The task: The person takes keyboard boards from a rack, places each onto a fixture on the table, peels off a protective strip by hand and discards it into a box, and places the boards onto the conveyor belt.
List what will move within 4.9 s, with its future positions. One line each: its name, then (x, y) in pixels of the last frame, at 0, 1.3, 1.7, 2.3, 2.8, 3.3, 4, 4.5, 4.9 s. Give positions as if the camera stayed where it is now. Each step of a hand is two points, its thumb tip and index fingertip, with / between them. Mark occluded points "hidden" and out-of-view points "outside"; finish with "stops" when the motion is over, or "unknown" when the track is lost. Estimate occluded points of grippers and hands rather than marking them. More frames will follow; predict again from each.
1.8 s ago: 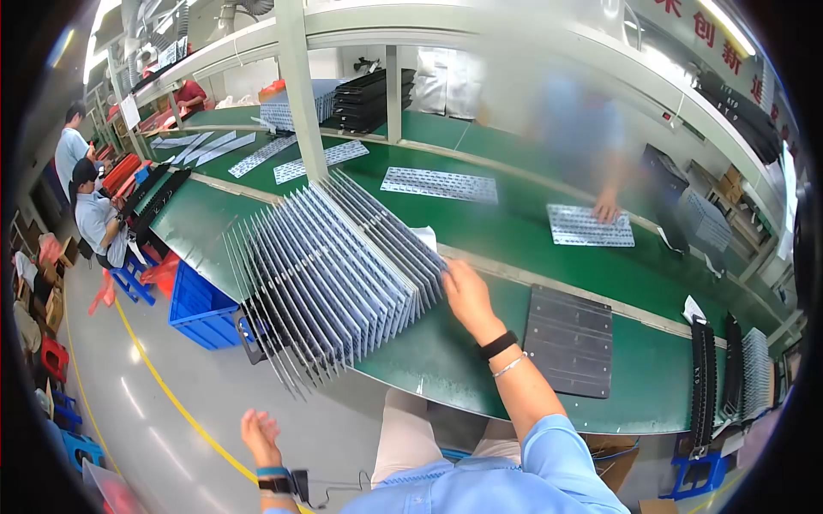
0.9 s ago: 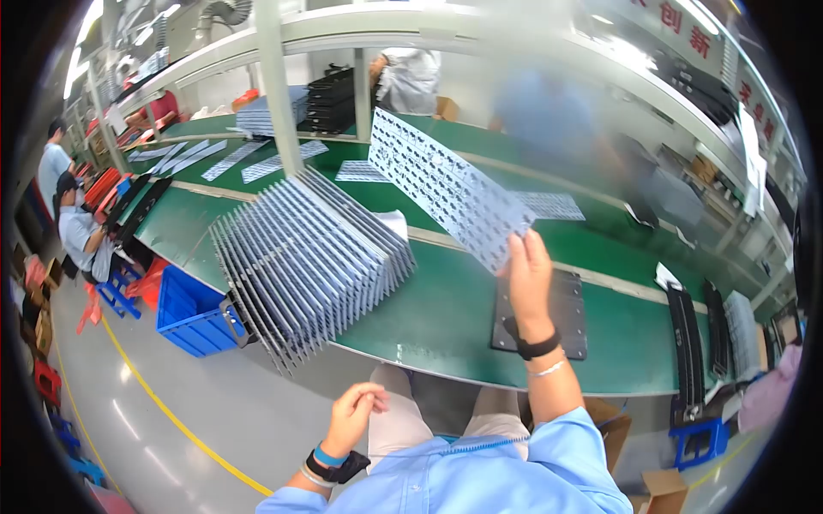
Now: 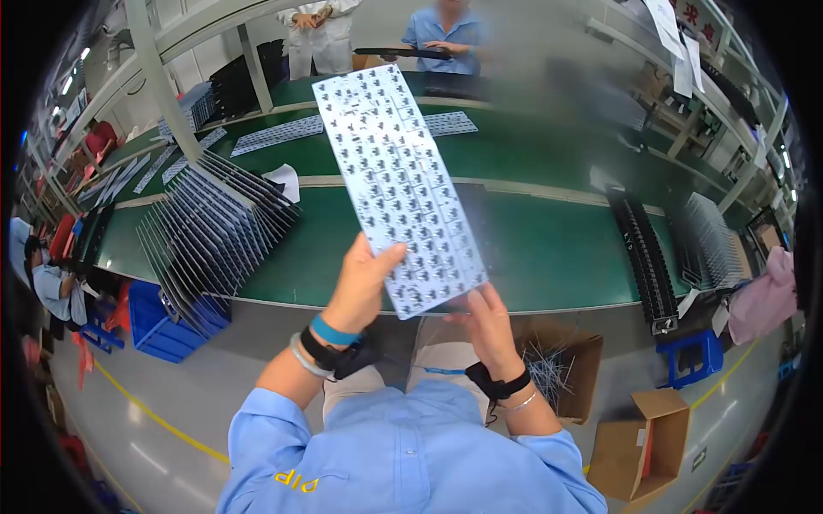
white keyboard circuit board: (399, 190) (475, 255) (504, 232) (453, 227) (456, 231) (455, 232) (453, 233) (449, 230) (455, 226)
left hand: (402, 246)/(400, 223) (462, 245)/(475, 248) (350, 243)/(346, 208) (376, 231)/(376, 218) (376, 231)/(374, 218) (377, 231)/(371, 227) (381, 236)/(378, 232) stops
right hand: (474, 292)/(465, 273) (509, 208)/(501, 170) (614, 207)/(611, 194) (538, 227)/(539, 224) (538, 239)/(539, 237) (536, 239)/(538, 234) (538, 241)/(541, 236) (474, 220)/(476, 192) (453, 219)/(458, 192)

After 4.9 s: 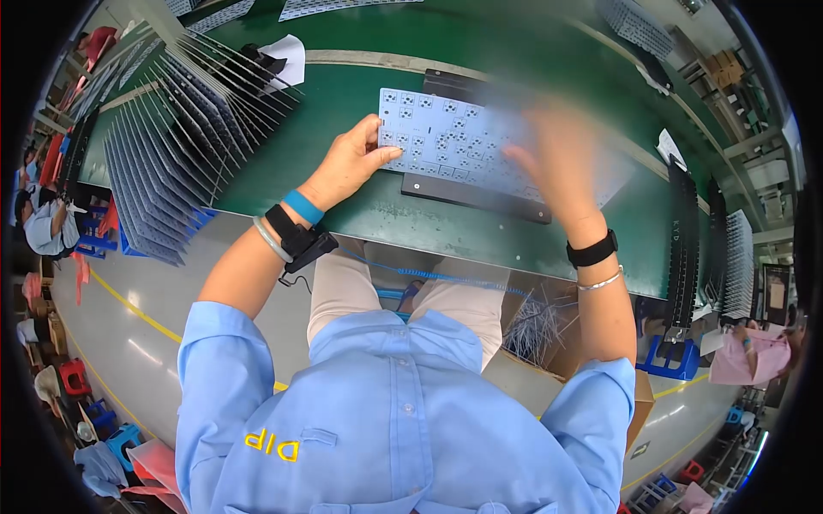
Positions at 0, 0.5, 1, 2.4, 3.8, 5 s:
left hand: (397, 150)/(390, 138) (398, 152)/(399, 133) (402, 149)/(405, 142) (502, 282)/(508, 221) (460, 291)/(473, 244) (475, 309)/(477, 316)
right hand: (510, 148)/(527, 114) (478, 191)/(468, 170) (460, 170)/(437, 145) (637, 143)/(619, 120) (531, 136)/(525, 115) (380, 360)/(376, 350)

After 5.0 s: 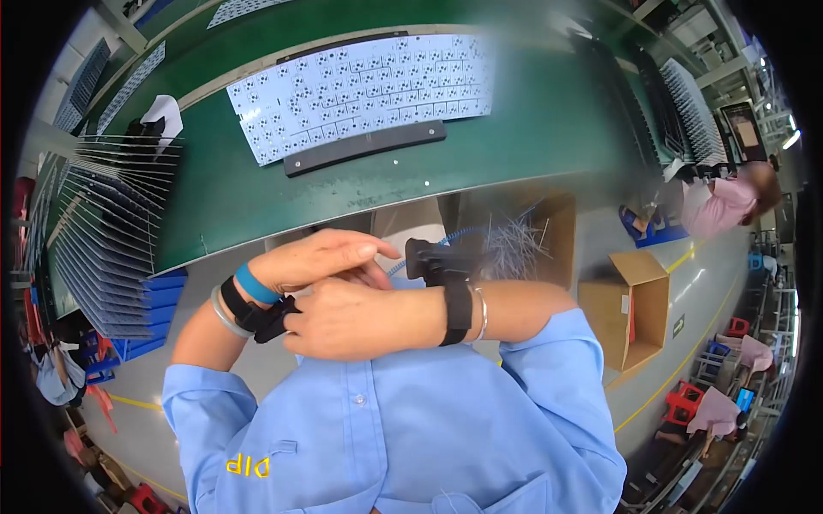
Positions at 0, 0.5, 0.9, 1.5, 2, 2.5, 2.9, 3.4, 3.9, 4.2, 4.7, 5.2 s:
white keyboard circuit board: (364, 90) (364, 90) (364, 90) (364, 90) (364, 90) (364, 90) (364, 90) (365, 92) (383, 93) (370, 89) (357, 89) (351, 99)
left hand: (375, 250)/(395, 257) (450, 286)/(460, 246) (445, 303)/(464, 257) (229, 171)/(245, 143) (215, 166)/(229, 146) (272, 193)/(277, 177) (238, 196)/(241, 184) (253, 139)/(253, 122) (268, 142)/(263, 143) (253, 147)/(255, 139) stops
right hand: (318, 340)/(310, 331) (368, 290)/(361, 282) (371, 270)/(366, 262) (303, 291)/(298, 266) (270, 312)/(262, 258) (255, 326)/(256, 296) (338, 288)/(319, 254) (502, 90)/(505, 80) (489, 92)/(496, 80) (479, 77)/(485, 60) (287, 141)/(289, 136) (423, 70)/(430, 54)

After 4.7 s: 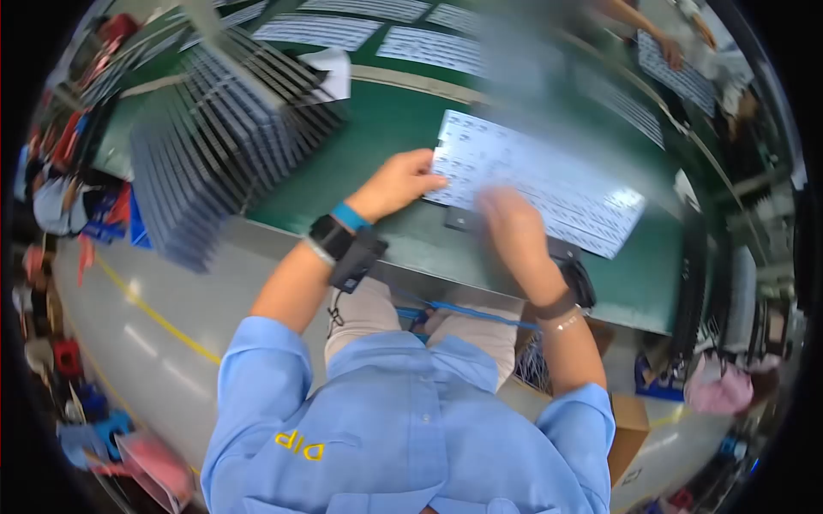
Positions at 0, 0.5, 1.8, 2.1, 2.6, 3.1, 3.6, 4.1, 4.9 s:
white keyboard circuit board: (540, 182) (537, 190) (525, 191) (519, 179) (518, 186) (522, 178) (515, 181) (552, 194) (549, 183)
left hand: (446, 180)/(446, 172) (443, 184)/(446, 174) (421, 178)/(423, 167) (417, 169)/(418, 160) (410, 175)/(408, 170) (415, 169)/(413, 162) (413, 172)/(414, 160) (455, 190)/(454, 188) (456, 184)/(450, 184)
right hand: (485, 202)/(486, 197) (613, 220)/(622, 210) (612, 244)/(611, 241) (599, 234)/(598, 232) (605, 239)/(604, 237) (601, 233)/(599, 232) (605, 236)/(605, 238) (629, 249)/(627, 247) (640, 233)/(637, 226)

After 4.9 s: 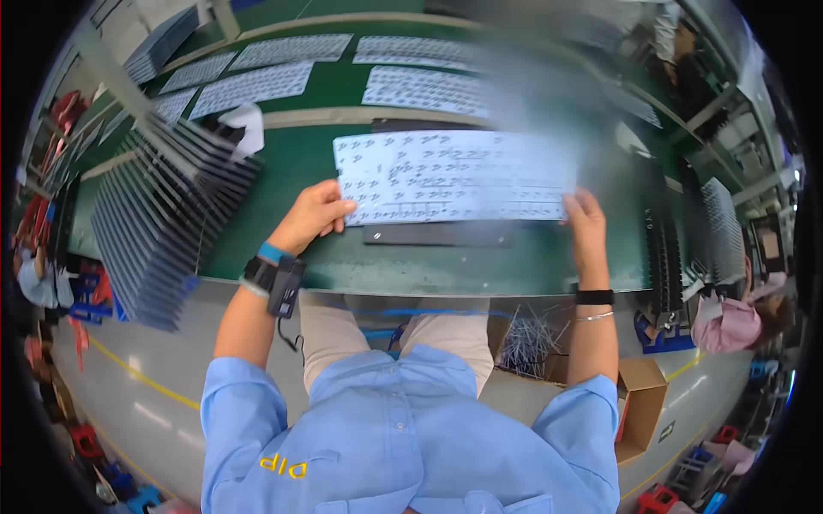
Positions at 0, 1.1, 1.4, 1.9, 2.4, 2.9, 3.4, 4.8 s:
white keyboard circuit board: (457, 175) (486, 187) (489, 185) (490, 187) (476, 183) (473, 173) (415, 138) (532, 196)
thin protective edge strip: hidden hidden hidden hidden hidden (465, 232) (490, 220) hidden
left hand: (353, 204)/(350, 205) (403, 218)/(402, 220) (387, 209)/(381, 214) (382, 209)/(378, 211) (379, 198)/(370, 200) (376, 192)/(381, 186) (307, 192)/(313, 182) (431, 218)/(435, 209)
right hand: (567, 197)/(564, 190) (594, 229)/(590, 224) (582, 203)/(595, 197) (583, 207)/(584, 200) (569, 204)/(569, 198) (587, 189)/(586, 178) (560, 258)/(563, 257) (511, 239)/(498, 227)

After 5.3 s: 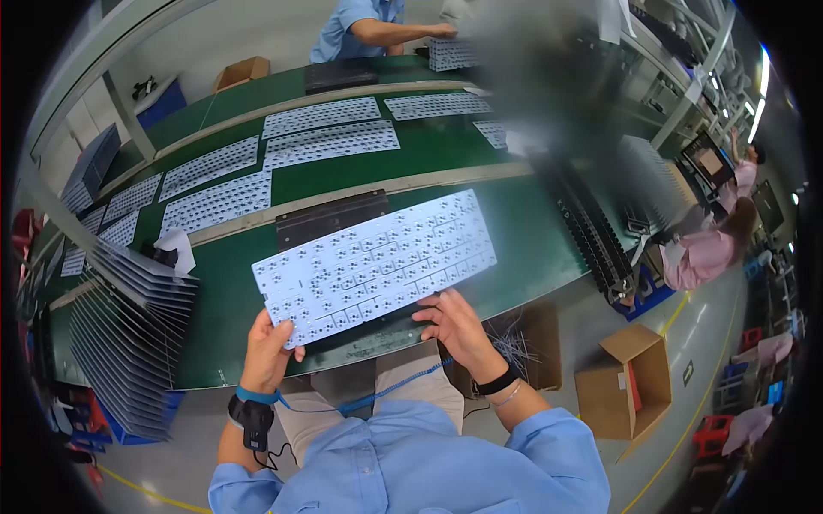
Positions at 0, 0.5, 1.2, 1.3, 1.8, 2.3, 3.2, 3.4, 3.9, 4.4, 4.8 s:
white keyboard circuit board: (377, 266) (433, 257) (440, 241) (449, 236) (465, 236) (471, 233) (479, 224) (490, 229) (495, 229) (476, 232) (480, 231)
left hand: (290, 321)/(294, 305) (352, 316)/(357, 304) (226, 357)/(233, 351) (228, 358)/(235, 352) (244, 355)/(251, 348) (178, 300)/(167, 277) (100, 202)/(78, 207) (98, 204)/(76, 211) (110, 209)/(86, 216) (207, 250)/(201, 215) (285, 342)/(290, 316)
right hand: (446, 296)/(428, 288) (436, 291)/(426, 280) (466, 251)/(455, 238) (474, 243)/(464, 233) (488, 236)/(478, 230) (494, 233)/(489, 229) (505, 234)/(501, 225) (513, 234)/(509, 225) (518, 233)/(514, 225) (504, 236)/(498, 228) (507, 234)/(501, 225)

